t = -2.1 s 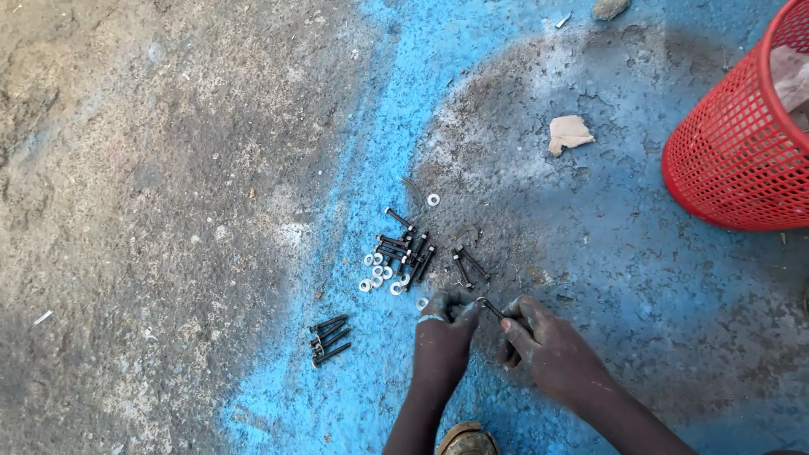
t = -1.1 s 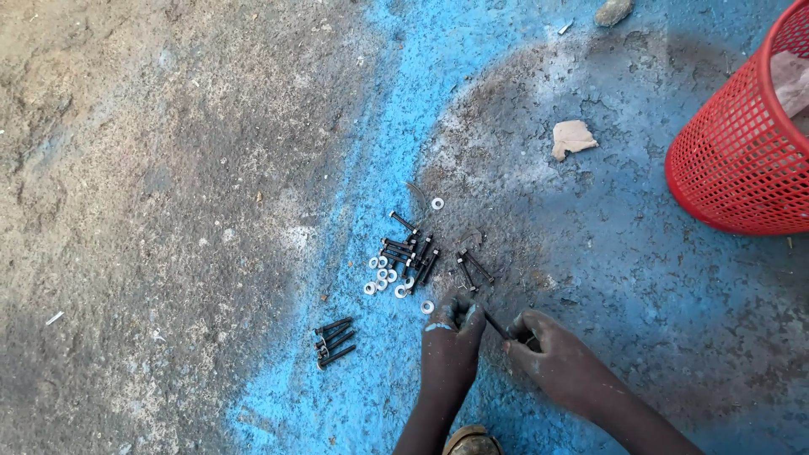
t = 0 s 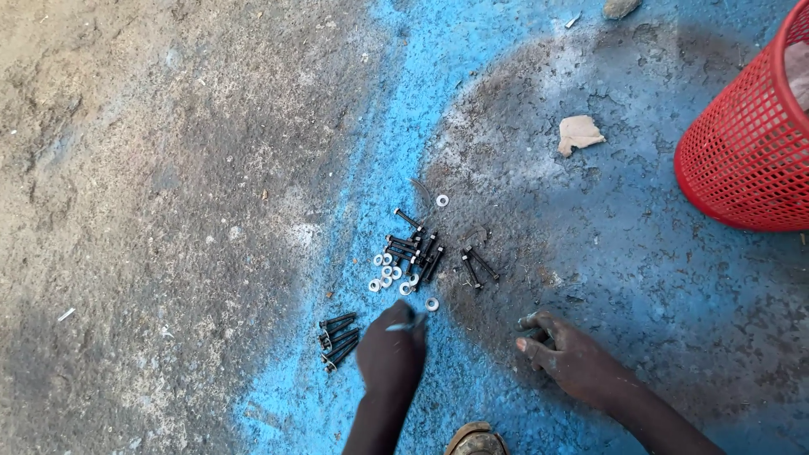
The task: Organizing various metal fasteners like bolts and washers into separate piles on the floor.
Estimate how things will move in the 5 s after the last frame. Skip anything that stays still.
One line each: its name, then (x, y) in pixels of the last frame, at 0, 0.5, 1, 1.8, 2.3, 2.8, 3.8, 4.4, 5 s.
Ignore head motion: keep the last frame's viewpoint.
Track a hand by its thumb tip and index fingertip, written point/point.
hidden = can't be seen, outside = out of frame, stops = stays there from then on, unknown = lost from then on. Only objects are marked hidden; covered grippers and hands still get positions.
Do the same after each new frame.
black bolt: (471, 272) (509, 317) (515, 326) (533, 313) (533, 298) (537, 303) (431, 234) (427, 240) (437, 240)
left hand: (421, 321)/(412, 325) (495, 316)/(486, 320) (500, 330)/(488, 339) (529, 336)/(517, 346) (508, 317)/(518, 311) (499, 307)/(519, 303) (379, 188)/(413, 186) (384, 193)/(415, 194) (430, 219)/(446, 241)
right hand: (523, 345)/(521, 332) (526, 329)/(521, 324) (518, 344)/(530, 340) (540, 325)/(536, 331) (540, 318)/(541, 317) (546, 314)/(539, 306) (447, 234)/(452, 248) (442, 238)/(448, 253) (451, 254)/(455, 264)

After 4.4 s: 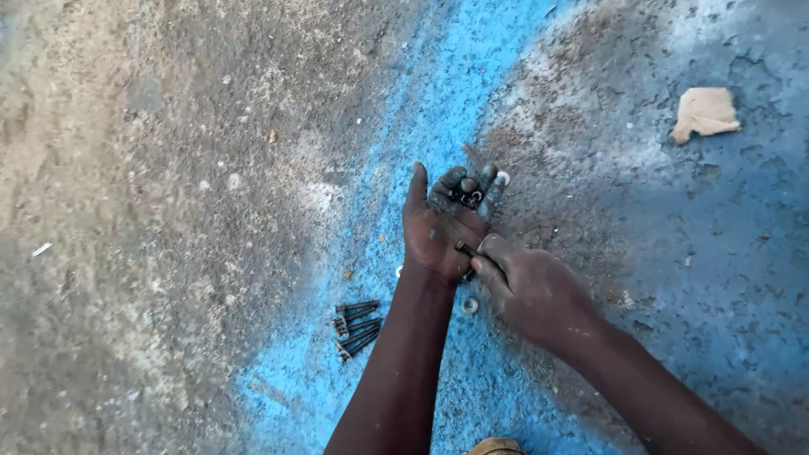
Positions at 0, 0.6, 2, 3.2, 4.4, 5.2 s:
black bolt: (471, 253) (488, 259) (476, 304) (487, 289) (493, 297) (486, 306)
left hand: (412, 162)/(456, 169) (478, 221)/(493, 244) (401, 242)/(422, 246) (461, 255)/(488, 268) (485, 264)/(488, 265) (467, 280)/(478, 292)
right hand: (491, 247)/(493, 258) (502, 274)/(503, 281) (483, 294)/(491, 280) (496, 306)/(500, 300) (497, 313)/(498, 307) (491, 325)/(492, 318)

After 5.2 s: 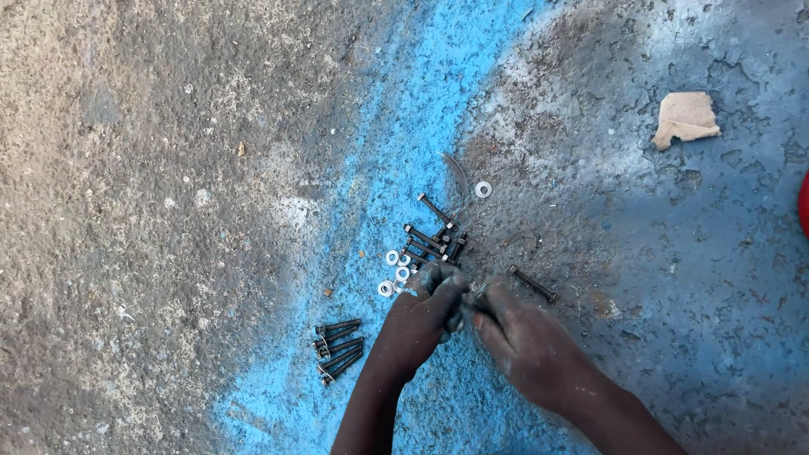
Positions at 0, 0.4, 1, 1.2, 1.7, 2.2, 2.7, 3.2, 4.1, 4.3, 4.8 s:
black bolt: (473, 303) (461, 316) (472, 321) (469, 327) (466, 331) (468, 323) (478, 317) (447, 314) (398, 364) (385, 378) hidden
black bolt: hidden hidden (493, 331) (493, 336) (491, 340) (495, 327) (485, 330) (474, 333) (481, 321) (486, 320) (467, 318)
silver washer: (449, 323) (449, 323) (451, 323) (452, 323) (451, 322) (460, 314) hidden hidden hidden (384, 388) hidden
silver washer: hidden hidden hidden hidden hidden hidden hidden hidden (379, 281) (383, 281) (440, 300)
left hand: (453, 278)/(464, 289) (441, 278)/(453, 303) (451, 343)/(437, 315) (447, 351)/(443, 318) (451, 345)/(443, 322) (456, 323)/(455, 316) (469, 320)/(469, 312) (444, 321)/(455, 319) (384, 313)/(369, 297) (380, 304)/(371, 283) (439, 317)/(429, 299)
right hand: (479, 322)/(479, 314) (470, 329)/(474, 327) (484, 340)/(501, 317) (485, 348)/(499, 325) (483, 350)/(495, 327) (482, 335)/(479, 332) (491, 317)/(491, 310) (460, 342)/(454, 343) (471, 332)/(466, 323) (475, 331)/(471, 320) (472, 335)/(467, 315)

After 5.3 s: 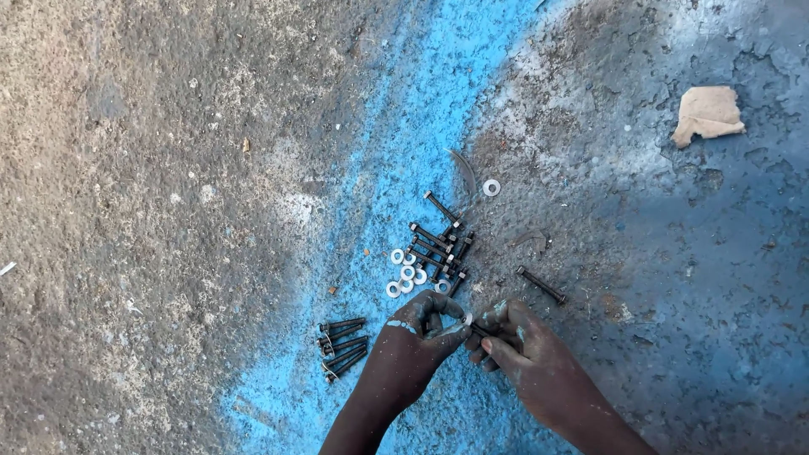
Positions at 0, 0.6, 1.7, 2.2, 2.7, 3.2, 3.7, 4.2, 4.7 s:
black bolt: (482, 330) (490, 340) (478, 320) (402, 368) (388, 371) (373, 373) (355, 376) stops
black bolt: (455, 286) (455, 286) (455, 286) (455, 286) (455, 286) (455, 286) (493, 315) hidden hidden
silver washer: (468, 320) (479, 338) hidden hidden hidden hidden (350, 394) stops
left hand: (463, 339)/(457, 324) (473, 331)/(464, 343) (478, 329)/(467, 337) (414, 388)/(405, 375) unknown
right hand: (488, 346)/(483, 331) (479, 353)/(478, 345) (485, 358)/(484, 360) (468, 372)/(467, 359) (489, 348)/(487, 355) (490, 345)/(485, 351) (496, 333)/(491, 336) (482, 374)/(475, 366) (487, 371)/(483, 371)

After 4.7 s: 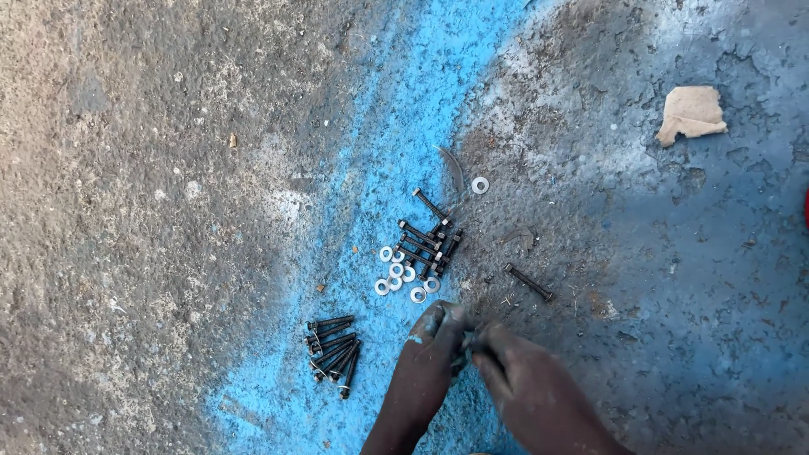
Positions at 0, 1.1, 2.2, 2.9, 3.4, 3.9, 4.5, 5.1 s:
black bolt: hidden (471, 365) (465, 344) (498, 330) (489, 334) (487, 321) (495, 331) (506, 334)
silver washer: (418, 294) (418, 294) (418, 294) (420, 294) (442, 303) (468, 314) (489, 324) (496, 331)
left hand: (458, 315)/(473, 323) (457, 320)/(474, 340) (456, 318)/(464, 336) (419, 308)/(405, 296) (425, 307)/(403, 294) (465, 315)/(474, 332) (483, 322)/(486, 346) (485, 331)/(481, 355)
right hand: (481, 365)/(476, 366) (475, 375)/(472, 365) (473, 349)/(474, 355) (495, 345)/(501, 341) (493, 344)/(495, 349) (499, 333)/(500, 313) (495, 334)/(483, 324) (499, 350)/(492, 340)

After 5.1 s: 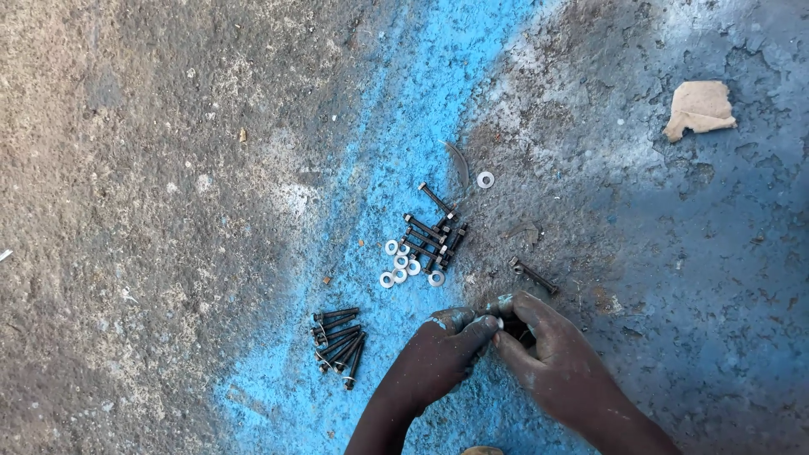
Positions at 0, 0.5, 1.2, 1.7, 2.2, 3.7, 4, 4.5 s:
black bolt: (536, 277) (536, 277) (536, 277) (540, 272) (481, 295) (532, 304) (513, 295) (470, 344)
black bolt: (509, 326) (467, 320) (411, 344) (375, 360) (375, 360) (375, 360) (375, 360) hidden
silver washer: (499, 324) hidden hidden (372, 377) (372, 377) (372, 377) (372, 377) hidden
left hand: (487, 323)/(483, 348) (469, 306)/(464, 314) (437, 349)/(426, 346) (516, 327)/(509, 301) (398, 242)/(444, 238) (441, 281)/(430, 261) (493, 296)/(496, 294) (363, 252)/(420, 249)
right hand: (501, 343)/(495, 333) (488, 345)/(489, 337) (508, 320)/(509, 304) (546, 292)/(567, 273) (497, 314)/(490, 292) (506, 309)/(511, 311) (510, 297)/(496, 298) (466, 355)/(470, 355)

